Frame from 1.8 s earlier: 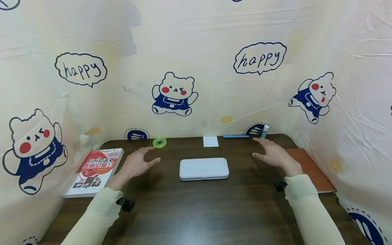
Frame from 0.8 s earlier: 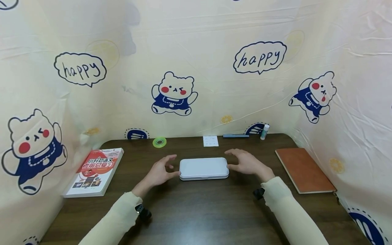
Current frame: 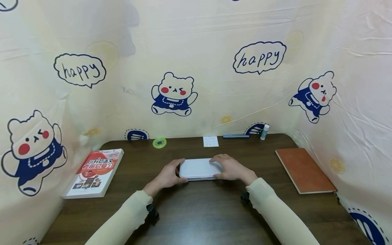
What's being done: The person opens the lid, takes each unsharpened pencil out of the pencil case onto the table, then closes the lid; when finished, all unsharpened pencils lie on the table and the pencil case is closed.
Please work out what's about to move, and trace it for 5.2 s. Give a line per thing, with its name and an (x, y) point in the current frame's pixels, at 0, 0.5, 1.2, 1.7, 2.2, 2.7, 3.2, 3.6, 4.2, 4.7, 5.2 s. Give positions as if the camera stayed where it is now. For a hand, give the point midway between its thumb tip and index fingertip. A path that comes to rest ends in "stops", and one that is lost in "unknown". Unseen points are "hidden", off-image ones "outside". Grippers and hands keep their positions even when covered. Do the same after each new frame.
right hand: (205, 170) (201, 170) (200, 171) (200, 171) (200, 171) (201, 169) (202, 166) (203, 157) (217, 151) (221, 160) (213, 166)

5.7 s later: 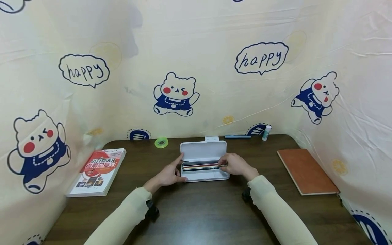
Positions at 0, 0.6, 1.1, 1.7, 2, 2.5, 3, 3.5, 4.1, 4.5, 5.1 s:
dark blue pencil: hidden hidden (201, 166) (203, 165) (212, 162) (230, 159) (247, 161) stops
right hand: (214, 168) (213, 169) (213, 170) (217, 165) (226, 162) (242, 159) (257, 161) (256, 165) (252, 161) (242, 160) (222, 164)

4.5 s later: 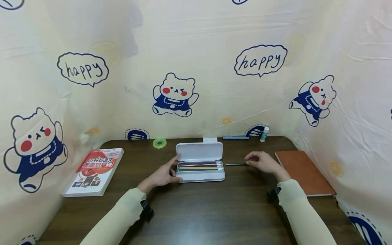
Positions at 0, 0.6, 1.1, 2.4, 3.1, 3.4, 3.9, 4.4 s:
yellow pencil: (199, 168) (199, 168) (199, 168) (200, 168) (214, 165) (224, 163) (239, 164) (245, 167)
right hand: (240, 161) (220, 164) (210, 169) (211, 168) (226, 164) (235, 162) (249, 163) (254, 168)

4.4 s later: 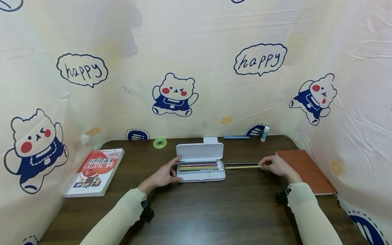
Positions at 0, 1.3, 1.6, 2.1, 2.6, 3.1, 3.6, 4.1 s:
right hand: (254, 167) (243, 162) (233, 162) (217, 166) (209, 171) (209, 171) (208, 170) (213, 167)

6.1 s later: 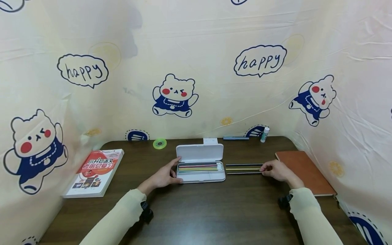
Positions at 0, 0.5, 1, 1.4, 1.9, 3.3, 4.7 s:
pink-red pencil: (199, 167) (199, 167) (199, 167) (199, 167) (199, 167) (199, 167) (221, 165)
right hand: (256, 173) (255, 172) (243, 165) (231, 165) (218, 166) (209, 172) (232, 165)

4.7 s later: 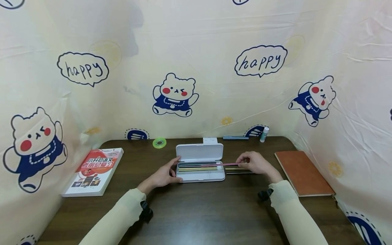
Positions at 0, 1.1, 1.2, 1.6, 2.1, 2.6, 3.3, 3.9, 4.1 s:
pink-red pencil: (221, 165) (247, 174) (247, 175) stops
right hand: (232, 165) (257, 175) (257, 175) (256, 175) (256, 175) (246, 168) (218, 166) (210, 170) (209, 171)

